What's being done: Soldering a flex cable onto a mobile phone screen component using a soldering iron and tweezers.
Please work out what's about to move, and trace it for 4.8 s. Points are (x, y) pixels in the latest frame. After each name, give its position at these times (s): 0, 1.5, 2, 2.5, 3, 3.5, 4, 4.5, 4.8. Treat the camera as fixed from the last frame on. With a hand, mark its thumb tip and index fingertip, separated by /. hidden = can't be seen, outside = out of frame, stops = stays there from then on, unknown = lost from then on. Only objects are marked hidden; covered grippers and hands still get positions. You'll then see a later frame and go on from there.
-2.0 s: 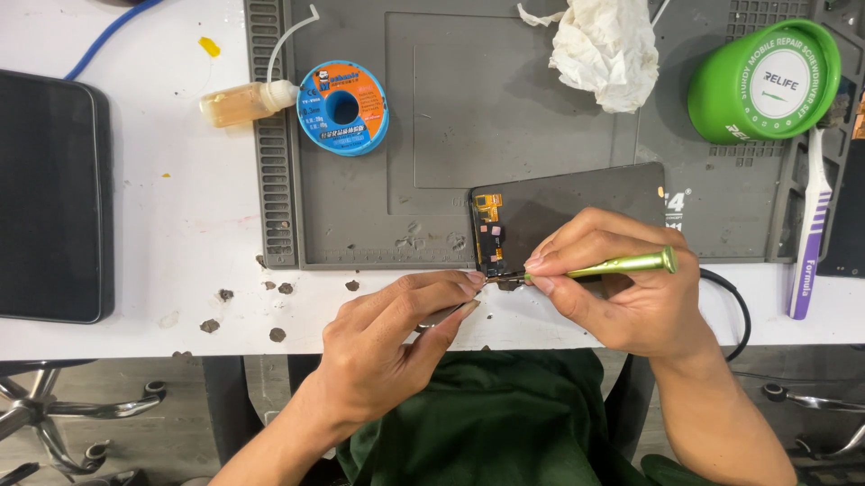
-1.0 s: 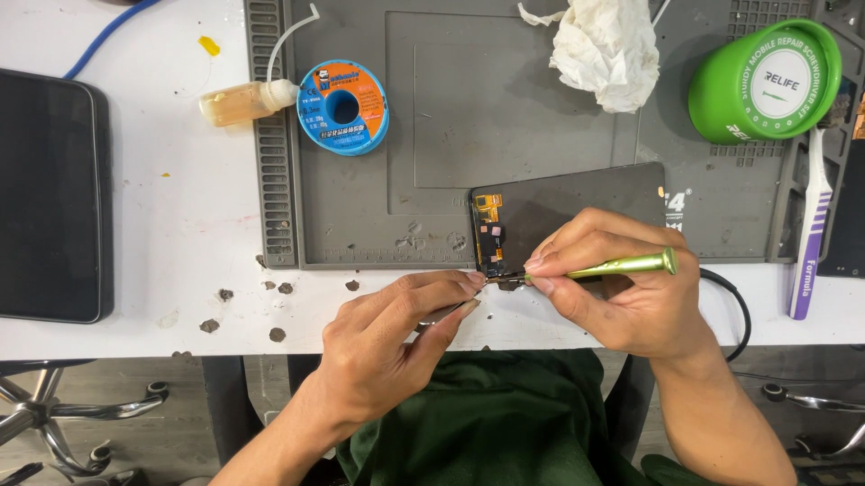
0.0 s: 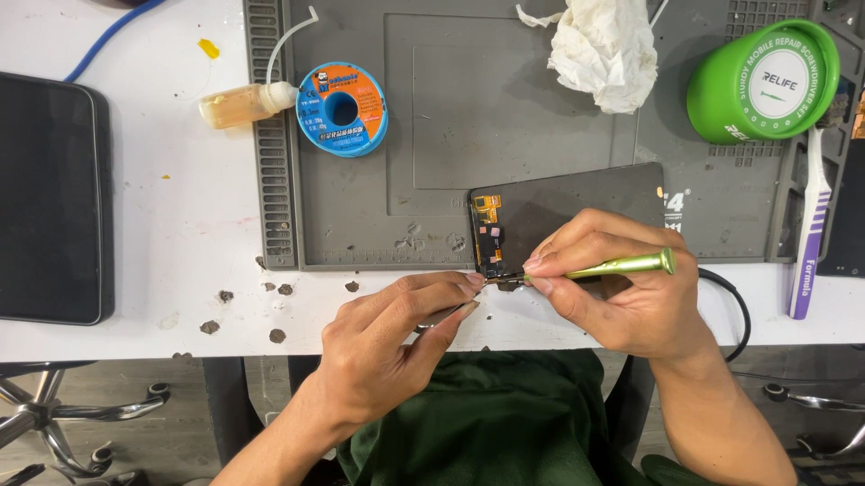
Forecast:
right hand: (534, 272)/(538, 274) (550, 286)/(547, 284) (550, 286)/(549, 285) (553, 286)/(552, 285) (550, 284)/(547, 281) stops

